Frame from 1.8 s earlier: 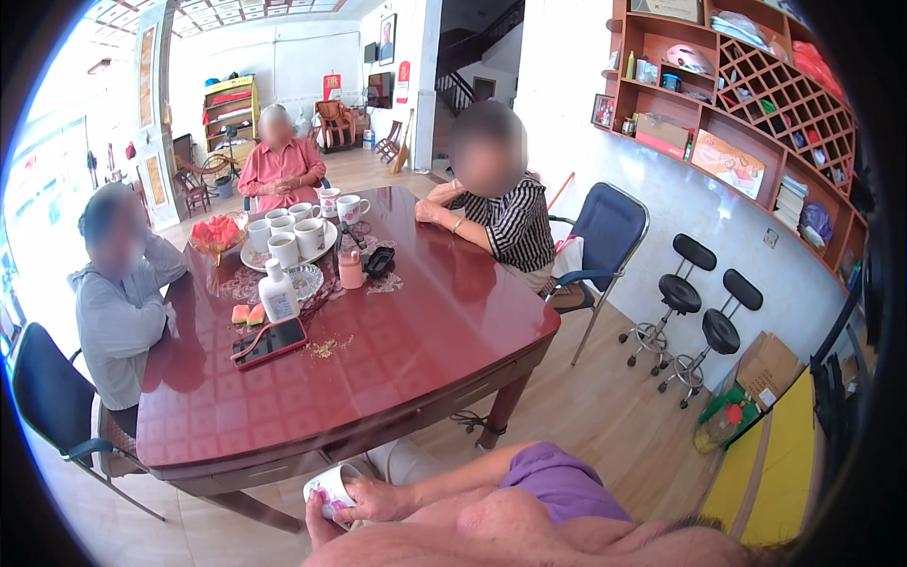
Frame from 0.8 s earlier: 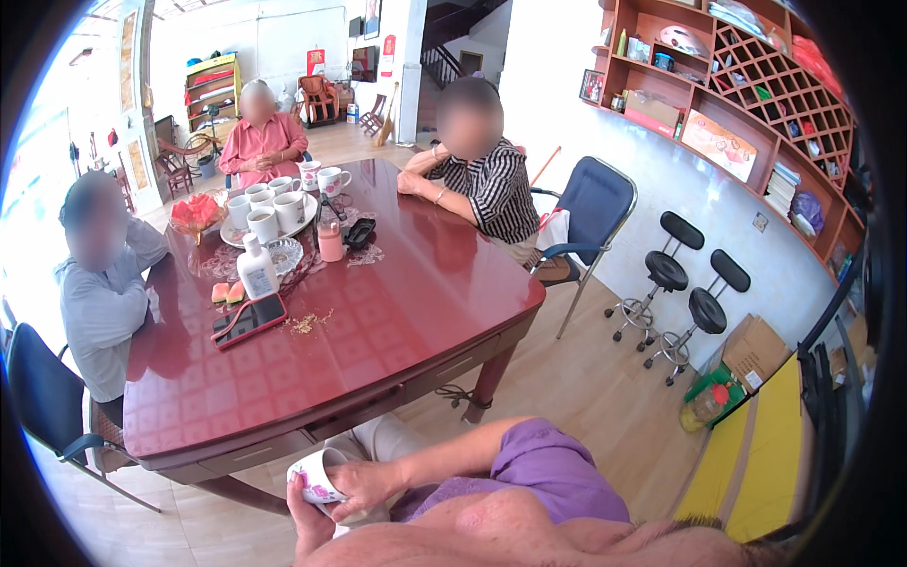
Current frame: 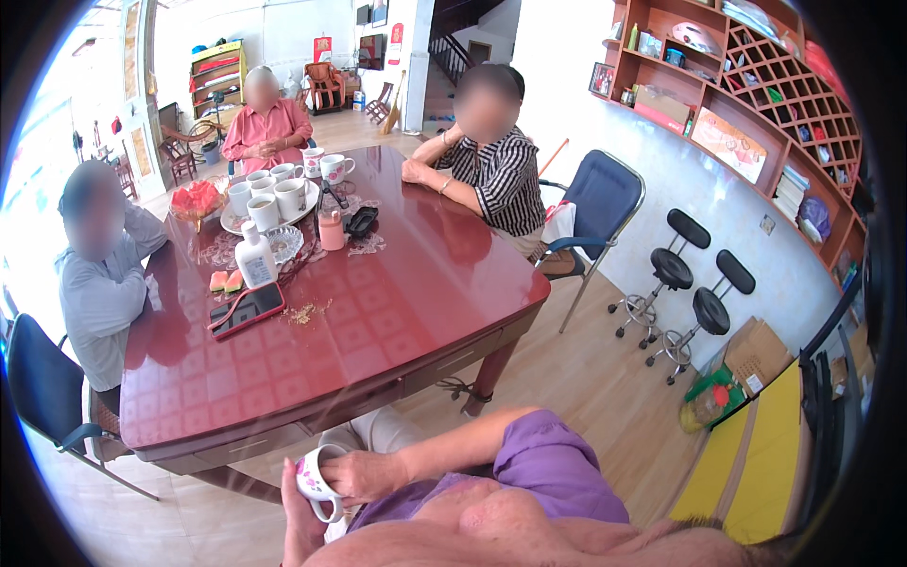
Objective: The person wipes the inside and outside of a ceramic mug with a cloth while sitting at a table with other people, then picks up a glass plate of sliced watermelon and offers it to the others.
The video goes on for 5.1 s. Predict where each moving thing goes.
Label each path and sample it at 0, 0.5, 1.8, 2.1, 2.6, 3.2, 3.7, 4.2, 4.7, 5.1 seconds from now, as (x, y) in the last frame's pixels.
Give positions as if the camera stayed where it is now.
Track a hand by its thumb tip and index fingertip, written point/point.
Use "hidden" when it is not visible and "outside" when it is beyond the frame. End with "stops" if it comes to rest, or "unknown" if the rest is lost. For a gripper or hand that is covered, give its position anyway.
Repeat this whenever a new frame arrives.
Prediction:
white floral ceramic mug: (320, 476) (318, 467) (331, 456) (330, 430) (319, 390) (333, 361) (378, 296) (384, 278) (379, 280) (377, 281)
pale yellow cloth: (337, 527) (338, 517) (365, 489) (376, 473) (360, 354) (372, 386) (405, 361) (422, 346) stops
left hand: (276, 462)/(306, 456) (268, 452)/(294, 442) (297, 438)/(324, 441) (320, 451)/(309, 438) (283, 390)/(297, 413) (299, 367)/(316, 390) (297, 267)/(280, 235) (215, 234)/(215, 196) (311, 225)/(321, 190) (246, 245)/(244, 235)
right hand: (341, 501)/(323, 488) (336, 502)/(306, 480) (367, 491)/(338, 466) (354, 463)/(347, 440) (366, 319)/(355, 317) (343, 317)/(324, 317) (396, 296)/(403, 276) (385, 299)/(403, 273) (378, 305)/(395, 276) (375, 303)/(390, 272)

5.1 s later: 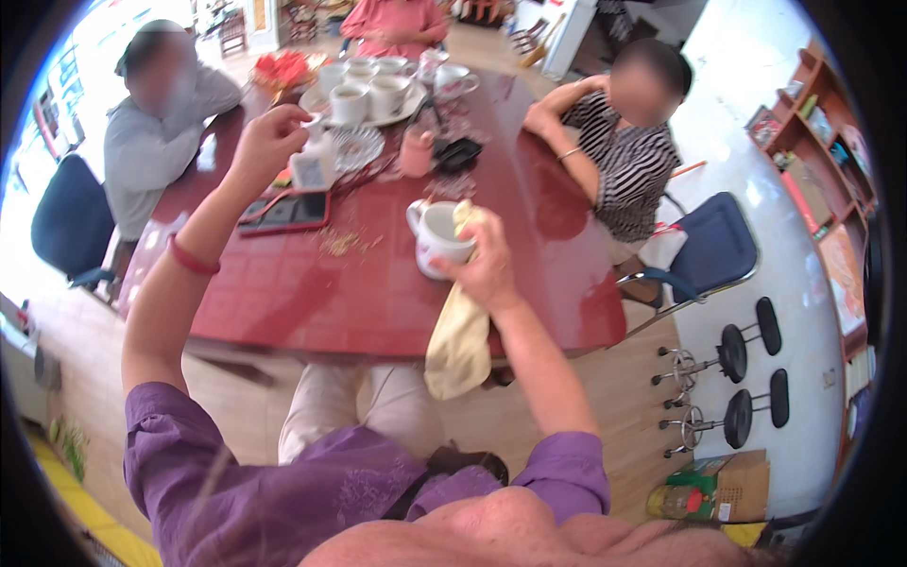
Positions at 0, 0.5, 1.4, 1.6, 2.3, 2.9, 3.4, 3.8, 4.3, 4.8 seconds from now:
white floral ceramic mug: (444, 238) (456, 222) (459, 235) (458, 241) (453, 264) stops
pale yellow cloth: (459, 329) (461, 324) (473, 330) (477, 328) (536, 305) (506, 296) (495, 292) stops
left hand: (303, 140)/(306, 126) (248, 298)/(239, 264) (246, 314)/(239, 273) (240, 333)/(234, 287) (247, 344)/(244, 297) (247, 322)/(251, 290) (338, 181)/(338, 163) (319, 106)/(327, 94) (334, 119)/(349, 107) (326, 118)/(327, 124)
right hand: (432, 261)/(465, 232) (450, 233)/(482, 215) (445, 258)/(479, 229) (440, 272)/(477, 231) (571, 209)/(566, 212) (513, 258)/(514, 245) (521, 237)/(509, 220) (483, 120)/(480, 118) (420, 108)/(409, 104) (418, 116)/(417, 114)

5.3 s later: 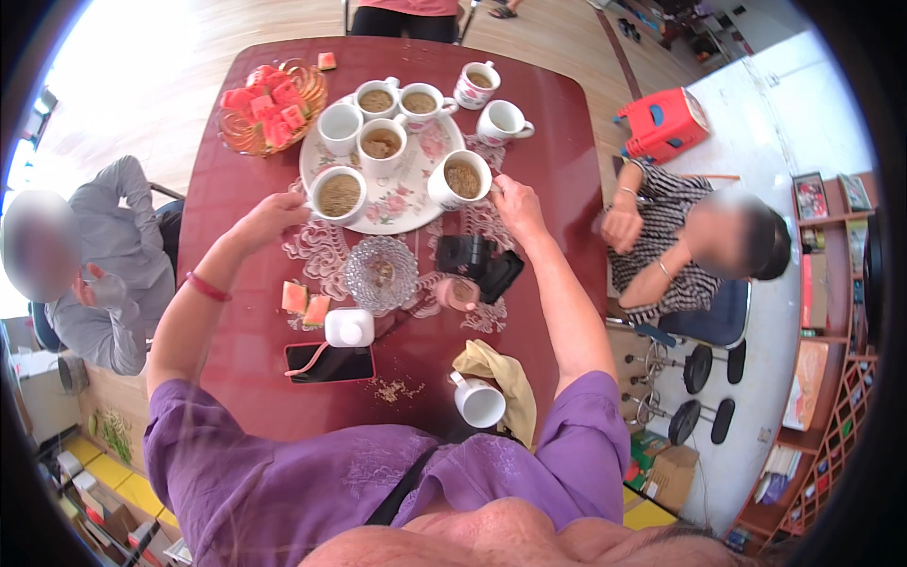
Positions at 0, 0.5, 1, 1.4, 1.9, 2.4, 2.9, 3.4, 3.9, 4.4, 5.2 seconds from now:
white mug of tea: (339, 194) (256, 227) (229, 248) (221, 259) stops
white mug of tea: (461, 179) (556, 229) (572, 240) (562, 237) stops
white floral mug of tea: (419, 105) (419, 105) (419, 105) (419, 105) (418, 105) (431, 95) (415, 64) (405, 64) stops
glass plate of sliced watermelon: (271, 106) (271, 106) (271, 106) (271, 106) (271, 106) (271, 106) (271, 106) (271, 106) (271, 106) (270, 103) (367, 97)
left hand: (306, 214)/(305, 223) (238, 253)/(241, 264) (218, 274)/(221, 284) (200, 281)/(195, 274) (315, 233)/(312, 219) (358, 189)/(355, 181) (328, 231)/(326, 226) (320, 251)/(318, 244) (311, 248)/(307, 225) (267, 136)/(276, 124) (301, 150)/(320, 119)
right hand: (490, 189)/(495, 185) (576, 243)/(580, 239) (590, 264)/(593, 255) (526, 156)/(524, 153) (450, 113)/(450, 104) (455, 108)/(460, 108) (435, 80)/(446, 81) (421, 81)/(431, 77) (477, 147)/(475, 146) (546, 348)/(542, 343) (569, 255)/(575, 248)

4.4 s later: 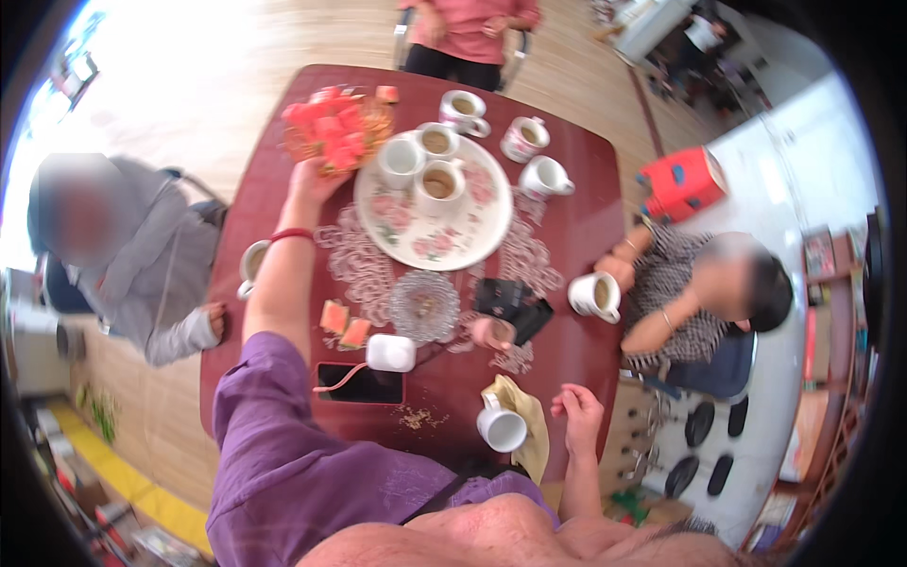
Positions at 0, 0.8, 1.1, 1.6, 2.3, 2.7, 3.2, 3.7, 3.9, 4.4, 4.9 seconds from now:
glass plate of sliced watermelon: (335, 128) (436, 140) (546, 181) (603, 219) (604, 220) (597, 222) (596, 221) (590, 220) (590, 223) (591, 217) (602, 225)
left hand: (324, 159)/(333, 148) (371, 179)/(389, 154) (487, 209)/(498, 181) (564, 238)/(568, 224) (574, 235)/(578, 224) (572, 237)/(574, 228) (567, 237)/(571, 230) (561, 240)/(567, 232) (557, 238)/(557, 232) (559, 237)/(559, 235) (565, 215)/(538, 196)
right hand: (566, 390)/(563, 385) (592, 307)/(598, 301) (588, 317)/(592, 313) (620, 330)/(634, 318) (587, 349)/(592, 340) (585, 349)/(589, 341) (585, 349)/(589, 342) (586, 350)/(589, 343) (584, 351)/(588, 344) (638, 339)/(650, 327) (588, 365)/(592, 355)

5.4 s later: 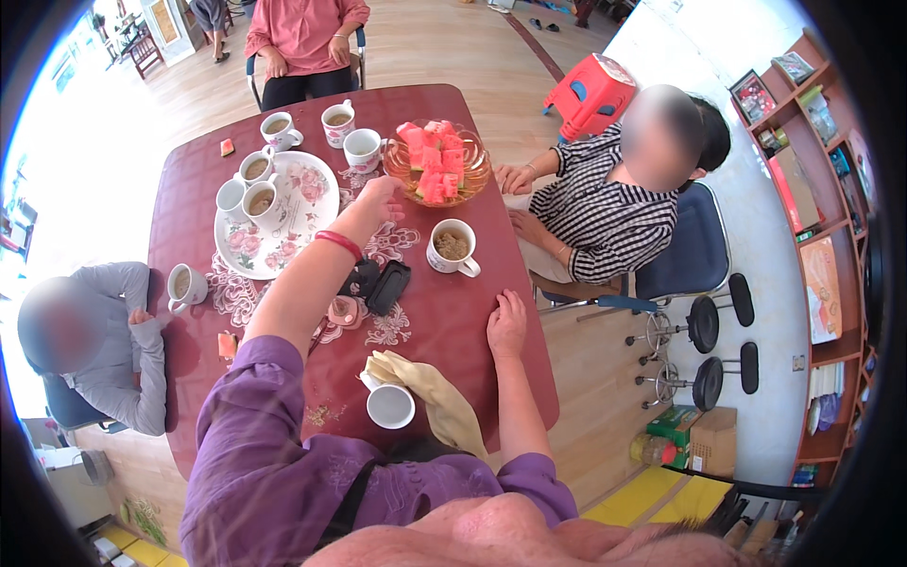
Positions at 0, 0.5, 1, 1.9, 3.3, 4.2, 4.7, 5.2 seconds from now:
pale yellow cloth: (438, 397) (438, 397) (438, 397) (438, 397) (434, 407) (416, 386) (405, 367) (402, 368)
glass plate of sliced watermelon: (437, 162) (441, 162) (447, 164) (443, 162) (400, 166) stops
empty white mug: (232, 198) (232, 198) (232, 198) (232, 198) (232, 198) (232, 199) (242, 196) (242, 218)
left hand: (401, 184)/(396, 186) (414, 194)/(419, 178) (420, 195)/(424, 178) (419, 187)/(398, 176) (355, 403)/(358, 393) (248, 230)/(233, 191) (250, 217)/(242, 176) (253, 239)/(245, 201)
right hand: (499, 310)/(501, 298) (496, 311)/(498, 299) (495, 311)/(499, 299) (500, 308)/(501, 296) (423, 360)/(424, 342) (422, 367)/(425, 352) stops

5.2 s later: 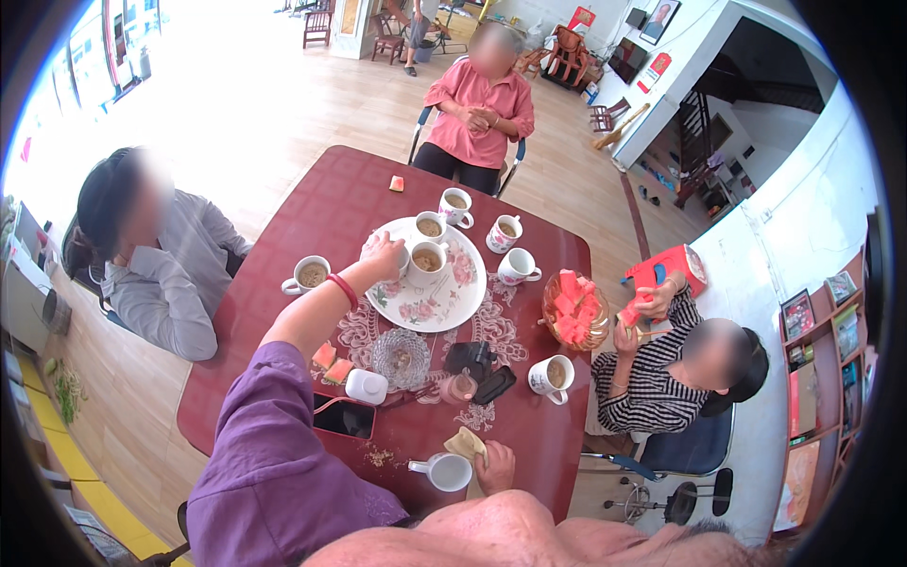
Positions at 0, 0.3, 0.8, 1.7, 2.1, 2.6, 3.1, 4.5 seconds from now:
glass plate of sliced watermelon: (575, 310) (575, 310) (575, 310) (575, 310) (575, 310) (575, 310) (575, 310) (535, 184)
left hand: (394, 279)/(402, 244) (399, 305)/(408, 267) (402, 464)/(409, 448) (428, 503)/(433, 494) (494, 430)/(505, 389) (552, 291)/(538, 264) (559, 301)/(554, 305) (508, 195)/(502, 191)

